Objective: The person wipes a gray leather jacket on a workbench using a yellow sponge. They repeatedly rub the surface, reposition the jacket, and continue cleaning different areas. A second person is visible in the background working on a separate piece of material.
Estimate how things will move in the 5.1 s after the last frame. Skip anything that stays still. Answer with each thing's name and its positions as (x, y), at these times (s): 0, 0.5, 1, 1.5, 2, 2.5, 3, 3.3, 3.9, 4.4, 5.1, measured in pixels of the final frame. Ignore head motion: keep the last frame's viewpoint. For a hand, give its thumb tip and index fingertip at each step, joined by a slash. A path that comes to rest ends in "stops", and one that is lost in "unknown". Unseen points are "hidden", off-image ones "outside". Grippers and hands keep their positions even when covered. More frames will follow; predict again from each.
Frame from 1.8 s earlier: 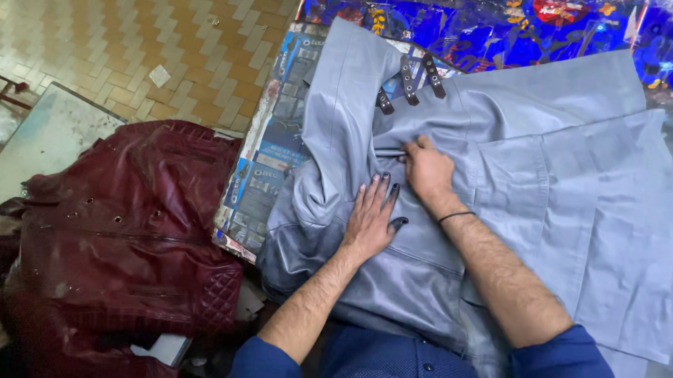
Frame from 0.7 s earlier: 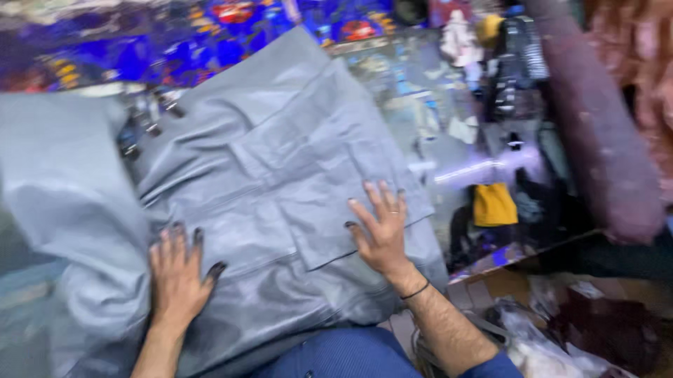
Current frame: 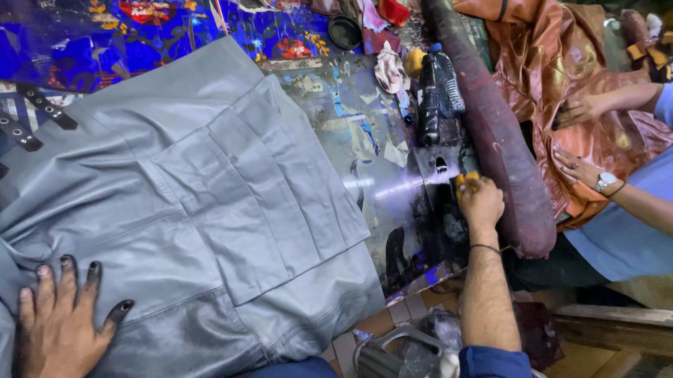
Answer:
yellow sponge with black-stained side: (468, 182) (483, 190) (456, 227) (455, 243) (220, 210) (245, 184) (249, 186) (262, 247) (250, 305) (188, 301) (144, 249)
left hand: (126, 306)/(92, 265) (128, 304)/(95, 267) (131, 299)/(98, 258) (139, 287)/(103, 249) (143, 282)/(108, 243) (155, 288)/(147, 253) (192, 272)/(178, 220) (193, 281)/(180, 231) (192, 293)/(194, 245) (162, 324)/(145, 247) (163, 329)/(139, 250)
right hand: (461, 186)/(466, 180) (467, 206)/(471, 198) (460, 224)/(458, 216) (448, 230)/(451, 221) (250, 200)/(264, 171) (272, 180)/(283, 158) (280, 177)/(291, 153) (296, 244)/(307, 224) (276, 304)/(285, 286) (200, 305)/(192, 288) (176, 258)/(169, 243)

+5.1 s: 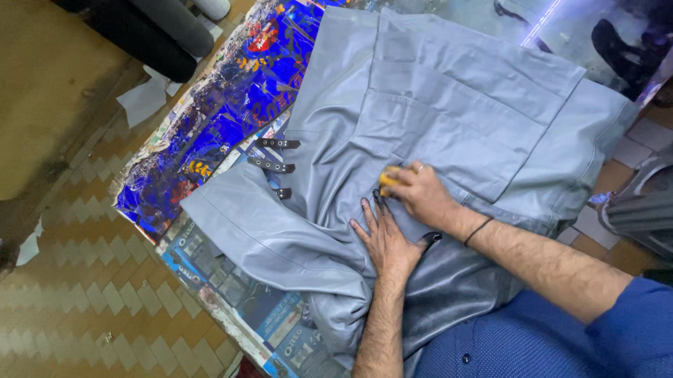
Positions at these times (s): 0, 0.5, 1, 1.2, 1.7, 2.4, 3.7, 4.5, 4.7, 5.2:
yellow sponge with black-stained side: (391, 181) (444, 192) (461, 202) (468, 190) (407, 207) (430, 196) (413, 159) (400, 224) (392, 239) (404, 185)
left hand: (434, 239)/(378, 197) (437, 236)/(378, 192) (435, 235)/(379, 192) (420, 242)/(383, 201) (422, 262)/(366, 226) (417, 263)/(372, 225) (416, 277)/(369, 237) (377, 273)/(368, 238) (376, 278)/(369, 240) (384, 293)/(362, 242)
right hand: (405, 188)/(393, 180) (443, 202)/(434, 192) (464, 212)/(455, 201) (468, 212)/(462, 198) (417, 215)/(403, 212) (452, 212)/(434, 208) (418, 184)/(408, 181) (411, 235)/(402, 231) (404, 238)/(393, 235) (403, 200)/(401, 193)

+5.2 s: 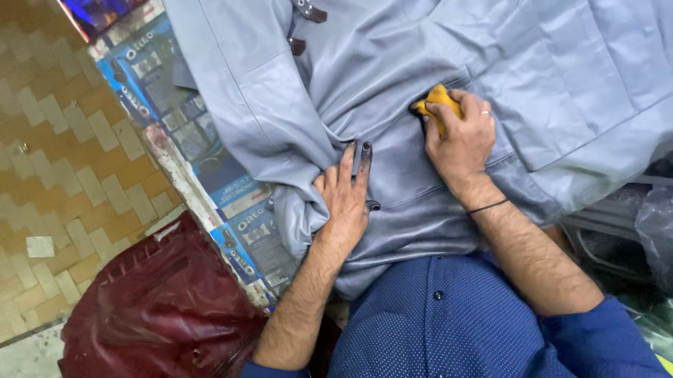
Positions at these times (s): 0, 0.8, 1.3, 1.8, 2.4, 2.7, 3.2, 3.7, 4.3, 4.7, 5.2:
yellow sponge with black-stained side: (437, 104) (419, 124) (391, 127) (387, 155) (421, 105) (402, 111) (384, 112) (394, 128) (375, 150) (370, 162) (374, 151)
left hand: (361, 207)/(365, 149) (341, 152)/(365, 99) (340, 146)/(359, 117) (339, 142)/(358, 109) (376, 166)/(373, 155) (362, 178)/(358, 156) (361, 168)/(355, 142) (361, 167)/(357, 155) (356, 188)/(349, 155) (355, 199)/(350, 155) (354, 198)/(348, 154)
right hand: (427, 121)/(429, 112) (413, 144)/(412, 133) (400, 148)/(383, 139) (400, 160)/(378, 159) (424, 128)/(420, 117) (401, 132)/(395, 125) (387, 132)/(381, 125) (397, 137)/(390, 128) (378, 165)/(376, 156) (371, 178)/(367, 169) (378, 166)/(372, 159)

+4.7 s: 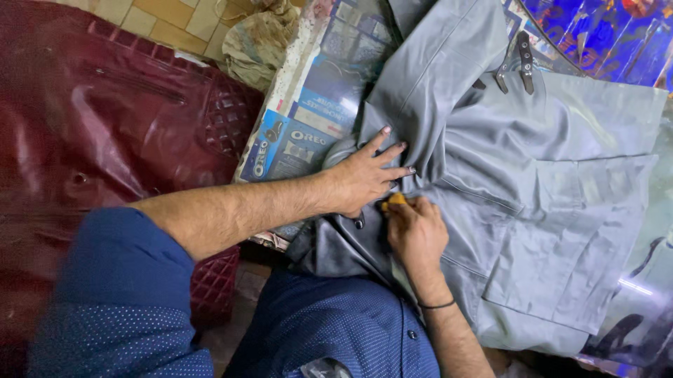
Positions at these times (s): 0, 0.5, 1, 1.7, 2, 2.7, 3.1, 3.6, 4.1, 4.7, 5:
yellow sponge with black-stained side: (396, 205) (408, 202) (431, 201) (404, 202) (467, 230) (442, 239) (446, 265) (480, 267) (411, 225) (451, 265) (516, 244)
left hand: (355, 216)/(384, 186) (355, 214)/(384, 184) (353, 213)/(389, 181) (356, 210)/(392, 177) (372, 207)/(397, 188) (373, 217)/(417, 187) (370, 221)/(414, 191) (372, 236)/(403, 211) (353, 248)/(376, 211) (346, 243)/(365, 198) (347, 239)/(368, 191)
right hand: (385, 214)/(388, 207) (399, 213)/(401, 205) (423, 211)/(426, 202) (389, 214)/(392, 204) (451, 241)/(457, 229) (437, 250)/(428, 246) (449, 276)/(436, 267) (468, 278)/(471, 268) (414, 237)/(414, 222) (440, 270)/(445, 258) (483, 244)/(493, 239)

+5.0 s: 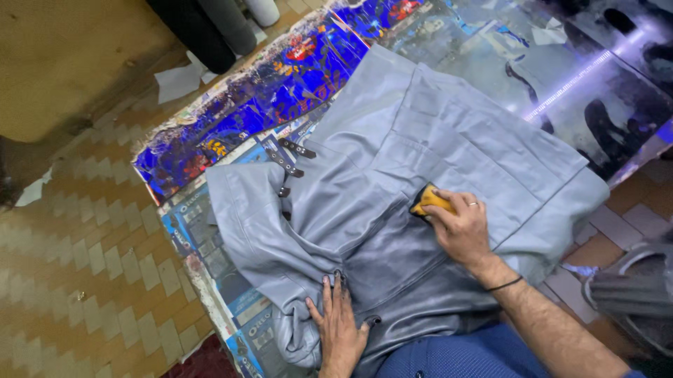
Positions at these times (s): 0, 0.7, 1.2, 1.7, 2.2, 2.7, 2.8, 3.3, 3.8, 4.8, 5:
gray leather jacket: (394, 215) (394, 215) (389, 209) (395, 204) (363, 162) (344, 185) (345, 193) (347, 192) (328, 212) (342, 210) (340, 209)
yellow sponge with black-stained side: (430, 202) (602, 92) stops
left hand: (373, 324)/(343, 282) (328, 304)/(308, 292) (281, 357)/(280, 352) (325, 310)/(294, 317) (194, 247)/(166, 246) (215, 261)/(183, 256) (254, 250)/(229, 236) (366, 201)/(342, 182) (362, 194)/(337, 179) (359, 201)/(343, 189) (356, 202)/(343, 192)
right hand: (436, 215)/(432, 206) (517, 100)/(528, 77) (455, 100)/(467, 71) (434, 100)/(448, 66) (424, 13)/outside (431, 68)/(434, 57) (445, 83)/(446, 75) (451, 78)/(453, 63) (311, 98)/(279, 82) (512, 176)/(517, 140) (510, 182)/(518, 143)

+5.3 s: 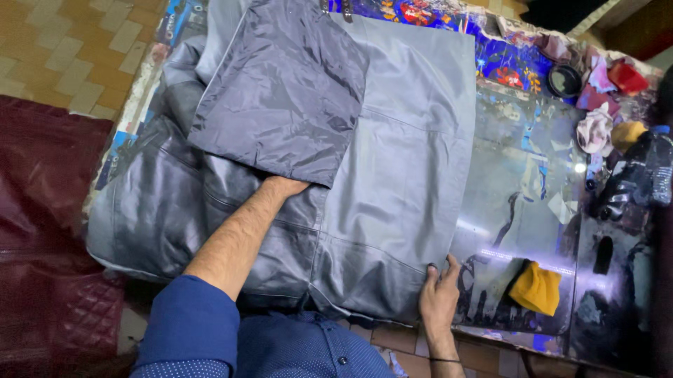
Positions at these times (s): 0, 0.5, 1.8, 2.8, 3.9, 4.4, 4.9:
gray leather jacket: (310, 158) (306, 161) (402, 108) stops
left hand: (319, 166)/(320, 152) (290, 181)/(290, 170) (355, 237)/(364, 198) (309, 271)/(340, 236) (387, 185)/(394, 153) stops
right hand: (435, 267)/(449, 256) (452, 252)/(475, 237) (395, 227)/(410, 188) (382, 286)/(400, 236) (410, 172)/(440, 149) (417, 175)/(449, 154) (407, 207)/(441, 193)

